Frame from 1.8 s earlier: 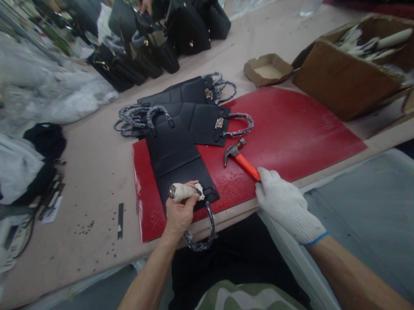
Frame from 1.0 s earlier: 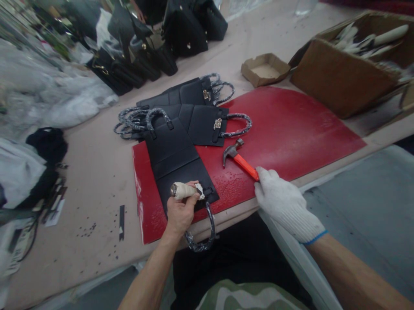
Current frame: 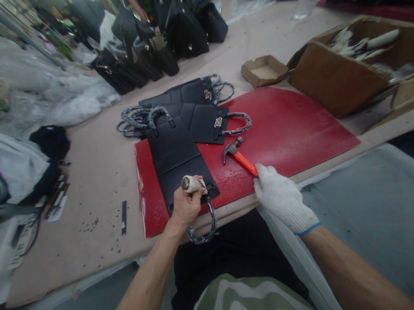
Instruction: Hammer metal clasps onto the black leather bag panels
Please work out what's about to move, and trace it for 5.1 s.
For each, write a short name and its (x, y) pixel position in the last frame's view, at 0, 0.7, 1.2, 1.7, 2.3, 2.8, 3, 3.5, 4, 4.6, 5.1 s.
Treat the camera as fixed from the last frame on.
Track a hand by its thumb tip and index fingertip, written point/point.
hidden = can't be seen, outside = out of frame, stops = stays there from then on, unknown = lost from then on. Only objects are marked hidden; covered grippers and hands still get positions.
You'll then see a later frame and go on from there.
claw hammer with orange and black handle: (247, 164) (258, 167) (330, 152) (250, 183) (245, 159) (254, 165) stops
punch tool wrapped in white tape: (193, 184) (198, 182) (199, 182) (198, 186) (202, 183) (149, 176) (116, 178) (102, 202) (98, 208) stops
left hand: (202, 187)/(202, 181) (206, 186)/(208, 185) (207, 186)/(209, 185) (205, 187)/(208, 187) (206, 187)/(208, 188) (165, 173)/(167, 174) (133, 175)/(132, 180) (120, 205)/(119, 208) (173, 203)/(173, 200) (173, 210)/(182, 209) (166, 213)/(180, 214)
right hand: (258, 178)/(259, 171) (255, 182)/(246, 188) (264, 195)/(256, 189) (257, 194)/(264, 196) (248, 168)/(248, 159) (211, 194)/(205, 182) (212, 194)/(205, 181) (213, 195)/(208, 183) (212, 209)/(212, 195) (198, 192)/(197, 193) (208, 194)/(204, 200)

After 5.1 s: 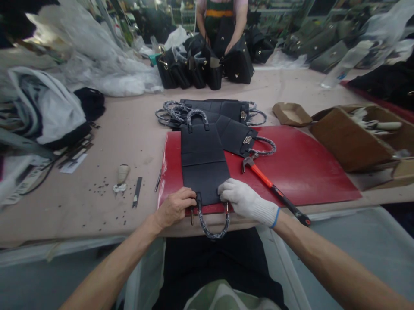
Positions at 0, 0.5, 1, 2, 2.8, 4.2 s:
flat dark metal chisel: (137, 192) (137, 192) (138, 179) hidden (136, 188) (198, 186)
thin metal hole punch: (158, 181) (158, 181) (158, 181) (149, 178) (159, 182) (159, 182)
left hand: (186, 200)/(198, 206) (189, 202)/(201, 203) (144, 181)/(145, 181) (152, 179)/(149, 177) (139, 190)/(134, 192) (200, 188)/(196, 186)
right hand: (227, 196)/(222, 201) (225, 205)/(218, 192) (221, 201)/(217, 186) stops

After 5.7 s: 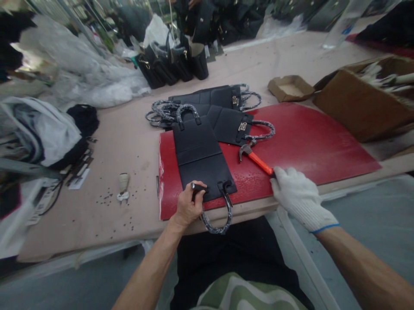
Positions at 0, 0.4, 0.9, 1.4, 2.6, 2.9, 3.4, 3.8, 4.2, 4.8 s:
flat dark metal chisel: (197, 188) (187, 184) (186, 183) (192, 188) (185, 183) (188, 183) (191, 185) (191, 186) (192, 188) (195, 187)
left hand: (201, 190)/(204, 187) (191, 184)/(187, 181) (188, 185)/(184, 180) (193, 189)/(193, 183) (192, 177)/(186, 179) (197, 184)/(190, 178) (198, 188)/(200, 186) stops

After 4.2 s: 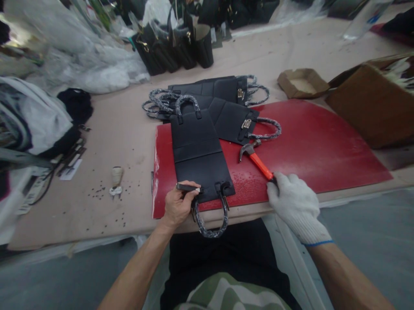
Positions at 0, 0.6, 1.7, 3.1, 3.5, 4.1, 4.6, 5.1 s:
claw hammer with orange and black handle: (268, 174) (268, 175) (244, 184) (238, 174) stops
flat dark metal chisel: (188, 188) (191, 187) (199, 185) (197, 187) (189, 186) (188, 187) (192, 187) (199, 185)
left hand: (196, 189)/(197, 187) (197, 189)/(199, 186) (202, 189)/(205, 187) (201, 189)/(204, 187) (197, 190)/(200, 188) (195, 188)/(196, 184) (199, 188)/(202, 186) (203, 187)/(206, 185)
right hand: (272, 182)/(277, 178) (272, 181)/(277, 179) (248, 200)/(250, 207) (231, 181)/(239, 183) stops

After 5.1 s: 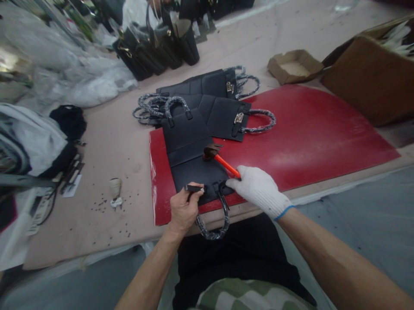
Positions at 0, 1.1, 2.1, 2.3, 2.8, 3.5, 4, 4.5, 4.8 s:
claw hammer with orange and black handle: (234, 171) (246, 184) (222, 172) stops
flat dark metal chisel: (195, 189) (202, 188) (181, 183) (142, 174) (133, 186) (133, 191) (133, 196) stops
thin metal hole punch: (148, 191) (148, 191) (148, 191) (148, 191) (148, 191) (143, 184) (184, 184) (187, 185) (188, 186)
left hand: (199, 190)/(202, 187) (203, 190)/(207, 188) (189, 183)/(191, 182) (151, 176)/(152, 175) (141, 189)/(142, 191) (147, 189)/(145, 191) (191, 182)/(187, 178) (193, 182)/(192, 182) (195, 182)/(193, 182)
right hand: (228, 180)/(238, 180) (249, 198)/(261, 204) (221, 179)/(228, 180) stops

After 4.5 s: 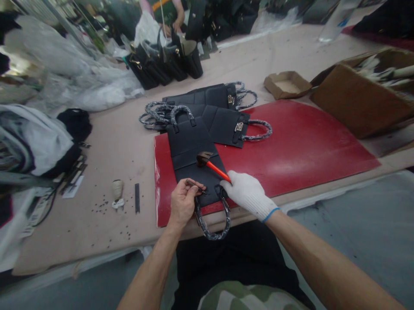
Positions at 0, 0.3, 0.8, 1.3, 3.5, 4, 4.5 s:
claw hammer with orange and black handle: (224, 176) (224, 176) (224, 176) (224, 175) hidden hidden (281, 184)
thin metal hole punch: (193, 185) (194, 186) (199, 189) (199, 187) hidden hidden (143, 180)
left hand: (198, 183)/(196, 184) (199, 183)/(197, 184) (201, 190)/(205, 189) (200, 189)/(206, 189) unknown

